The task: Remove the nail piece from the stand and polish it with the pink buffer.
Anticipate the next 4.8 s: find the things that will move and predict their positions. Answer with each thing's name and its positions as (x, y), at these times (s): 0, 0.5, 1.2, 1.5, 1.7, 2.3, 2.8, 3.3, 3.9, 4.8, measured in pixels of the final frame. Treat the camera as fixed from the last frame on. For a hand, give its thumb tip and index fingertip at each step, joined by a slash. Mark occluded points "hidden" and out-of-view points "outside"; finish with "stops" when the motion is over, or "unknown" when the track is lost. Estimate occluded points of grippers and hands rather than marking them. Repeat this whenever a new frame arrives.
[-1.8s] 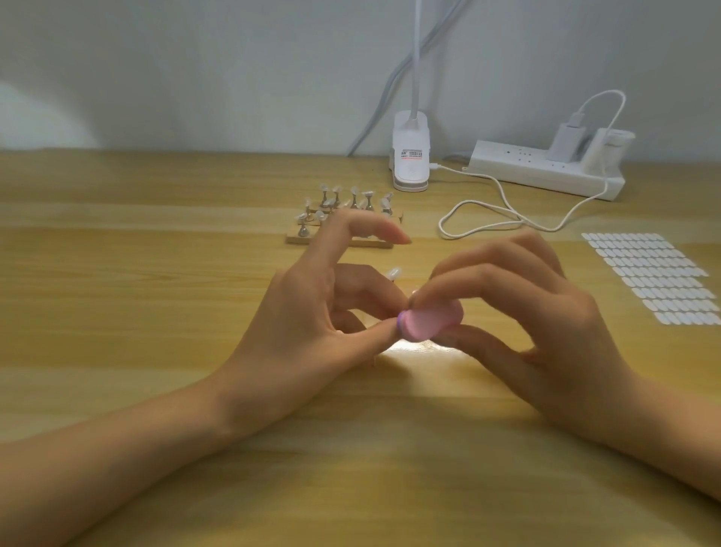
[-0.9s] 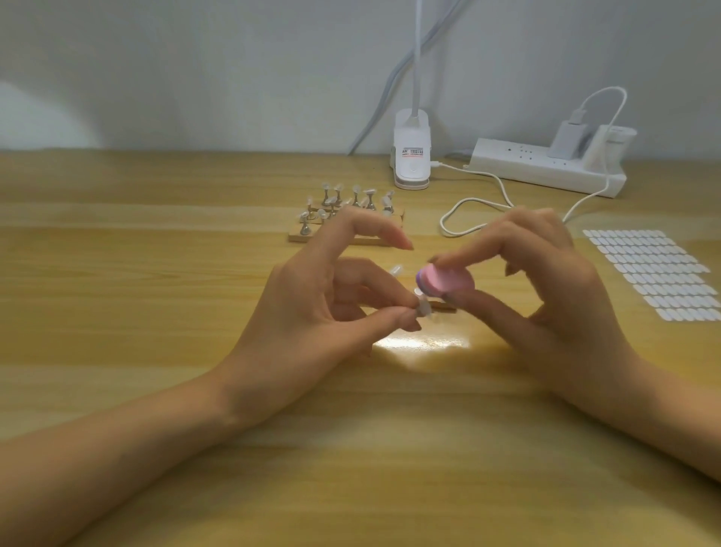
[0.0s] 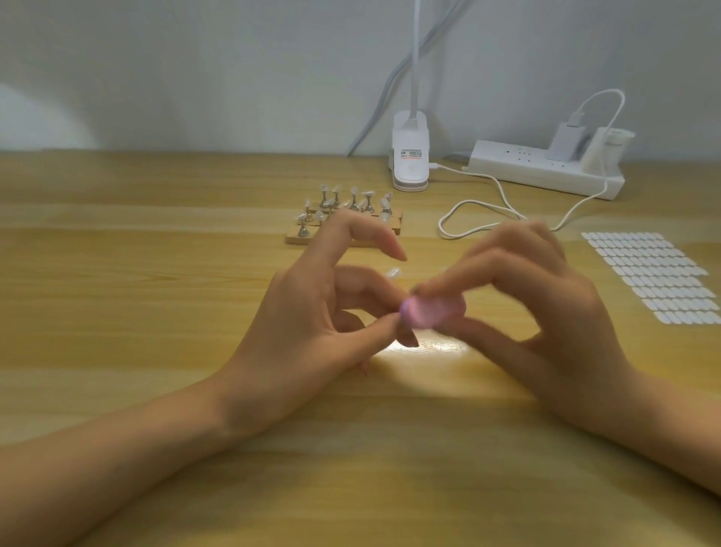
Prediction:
pink nail buffer: (433, 310) (435, 296) (433, 300) (425, 313) (438, 303) (428, 318) (444, 282) (439, 298) (446, 287) (427, 321)
left hand: (419, 310)/(396, 252) (419, 312)/(387, 257) (418, 310)/(386, 258) (421, 309)/(387, 259) (425, 314)/(390, 265) (429, 306)/(380, 261) (413, 302)/(375, 262) (414, 304)/(375, 264) (419, 303)/(371, 265) (424, 312)/(372, 272)

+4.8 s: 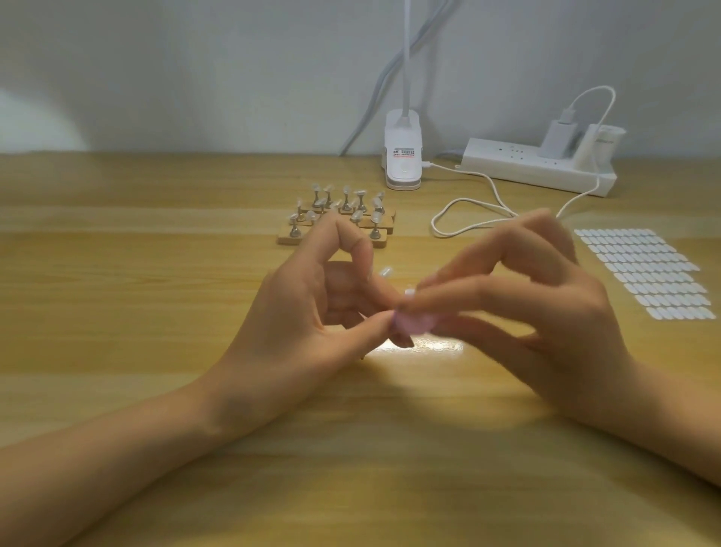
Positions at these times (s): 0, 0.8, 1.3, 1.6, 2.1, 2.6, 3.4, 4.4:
pink nail buffer: (418, 320) (438, 292) (425, 314) (408, 344) (449, 275) (446, 280) (433, 280) (430, 296)
white artificial nail piece: hidden (417, 316) (414, 306) (412, 301) (409, 293) (399, 308) (407, 307) (404, 315)
left hand: (415, 311)/(362, 271) (421, 308)/(373, 273) (416, 306)/(372, 272) (416, 304)/(367, 270) (411, 291)/(359, 259) (411, 303)/(358, 265) (419, 314)/(368, 259) (416, 306)/(393, 228)
right hand: (421, 306)/(408, 286) (430, 299)/(422, 271) (422, 304)/(407, 286) (415, 317)/(398, 297) (450, 280)/(445, 243) (445, 290)/(436, 258) (426, 293)/(418, 268) (429, 304)/(418, 275)

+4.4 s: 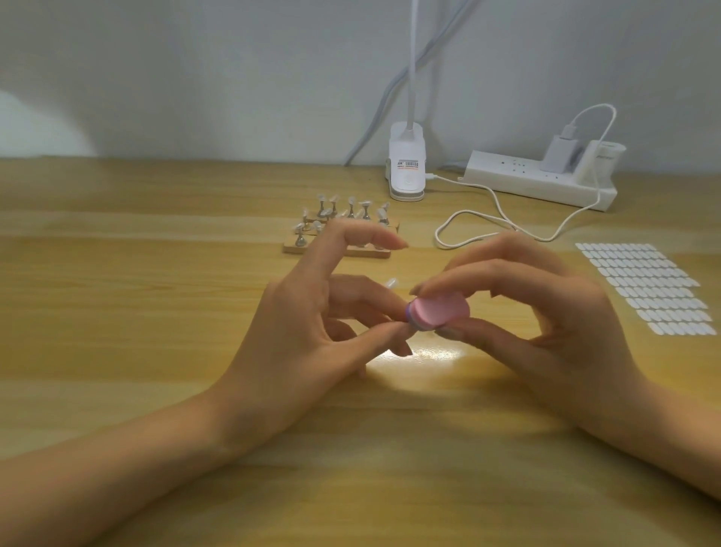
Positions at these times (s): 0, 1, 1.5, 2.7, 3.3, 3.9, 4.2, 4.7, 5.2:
pink nail buffer: (437, 310) (429, 314) (439, 291) (437, 291) (421, 324) (440, 290) (431, 313) (428, 317) (435, 297)
white artificial nail piece: (411, 328) (414, 319) (415, 314) (416, 316) (419, 315) (422, 314) hidden hidden hidden
left hand: (423, 319)/(401, 242) (412, 312)/(387, 239) (410, 316)/(379, 251) (412, 316)/(368, 270) (404, 318)/(367, 271) (416, 313)/(401, 243) (416, 313)/(396, 248) (418, 318)/(386, 266) (417, 315)/(383, 268)
right hand: (436, 318)/(426, 289) (422, 322)/(414, 300) (425, 307)/(423, 285) (427, 303)/(422, 279) (418, 320)/(412, 296) (438, 298)/(431, 276) (430, 312)/(423, 286) (426, 313)/(421, 292) (430, 304)/(425, 284)

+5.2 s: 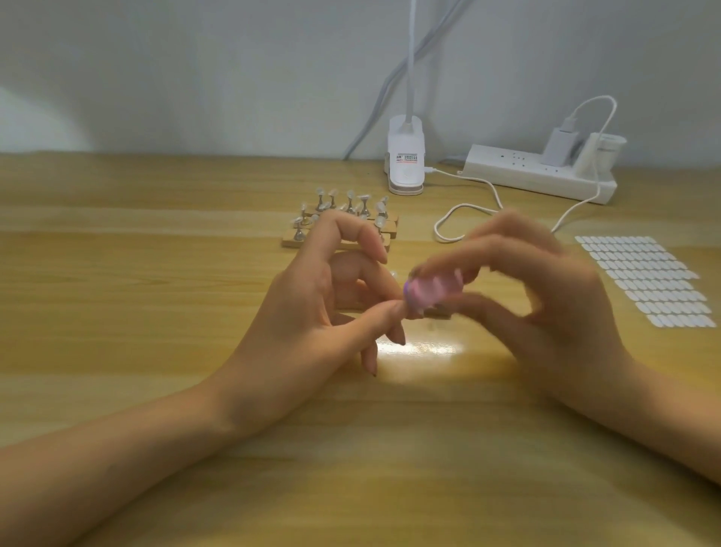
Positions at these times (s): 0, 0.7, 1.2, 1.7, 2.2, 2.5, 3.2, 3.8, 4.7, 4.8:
pink nail buffer: (434, 290) (432, 292) (441, 276) (438, 281) (438, 285) (428, 306) (417, 329) (443, 278) (438, 289) (427, 322)
white artificial nail piece: hidden hidden (424, 320) (418, 308) (420, 311) hidden hidden (414, 297) (414, 305) (415, 306)
right hand: (429, 297)/(424, 276) (427, 299)/(421, 278) (444, 282)/(437, 258) (437, 293)/(426, 268) (428, 295)/(423, 272) (429, 296)/(420, 273) (421, 307)/(408, 289) (433, 291)/(428, 260) (430, 300)/(424, 269) (426, 307)/(418, 285)

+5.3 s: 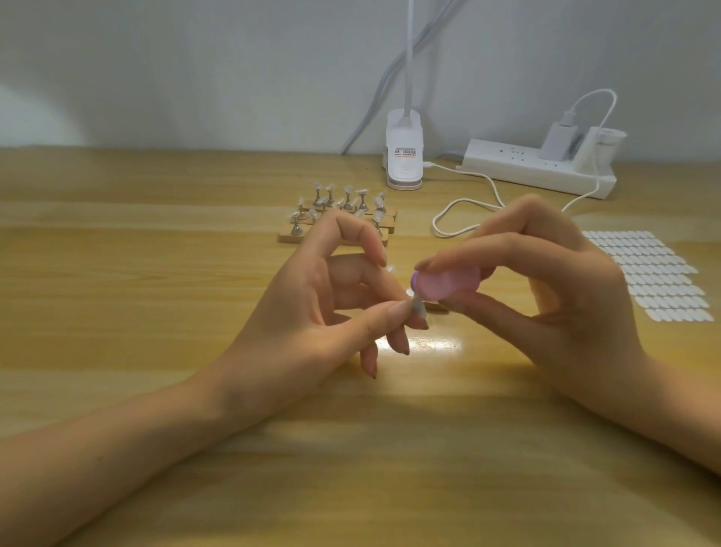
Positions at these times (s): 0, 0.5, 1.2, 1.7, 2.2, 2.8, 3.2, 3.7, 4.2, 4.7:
pink nail buffer: (445, 282) (432, 299) (435, 289) (425, 315) (450, 284) (440, 294) (453, 261) (443, 281) (430, 287) (435, 285)
white artificial nail piece: (419, 307) hidden hidden hidden (419, 305) (420, 316) (419, 299) (396, 305) (401, 292) (410, 304)
left hand: (408, 304)/(377, 263) (413, 303)/(377, 262) (412, 302)/(378, 261) (410, 301)/(375, 258) (405, 303)/(377, 263) (405, 301)/(377, 263) (418, 297)/(388, 251) (415, 308)/(393, 232) (418, 303)/(384, 232) (418, 305)/(385, 235)
right hand: (439, 291)/(434, 255) (430, 300)/(418, 271) (435, 293)/(425, 262) (427, 305)/(418, 268) (440, 294)/(436, 255) (425, 305)/(424, 265) (449, 270)/(442, 241) (443, 289)/(433, 257) (432, 293)/(418, 272) (430, 291)/(413, 272)

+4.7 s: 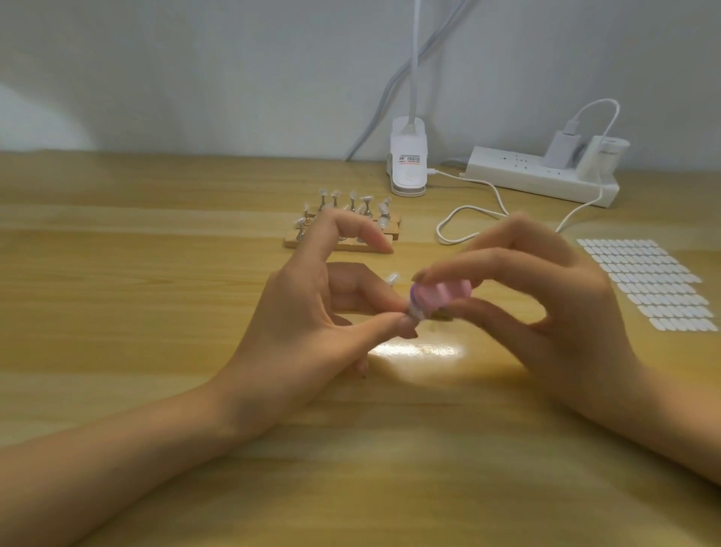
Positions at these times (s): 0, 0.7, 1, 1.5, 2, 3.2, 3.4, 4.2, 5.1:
pink nail buffer: (440, 293) (439, 298) (430, 329) (410, 348) (415, 351) (424, 336) (431, 316) (447, 298) (436, 308)
white artificial nail piece: (416, 312) (421, 319) hidden hidden hidden hidden (413, 335) (423, 324) hidden
left hand: (423, 313)/(392, 243) (427, 318)/(395, 251) (432, 322)/(394, 248) (425, 321)/(395, 245) (425, 325)/(399, 255) (424, 323)/(405, 262) (426, 325)/(402, 262) (435, 321)/(401, 259) (428, 317)/(397, 254)
right hand: (435, 300)/(419, 281) (432, 304)/(418, 278) (428, 315)/(415, 294) (419, 323)/(401, 309) (426, 324)/(407, 309) (424, 315)/(409, 302) (432, 307)/(413, 298) (446, 297)/(433, 275) (435, 302)/(413, 291)

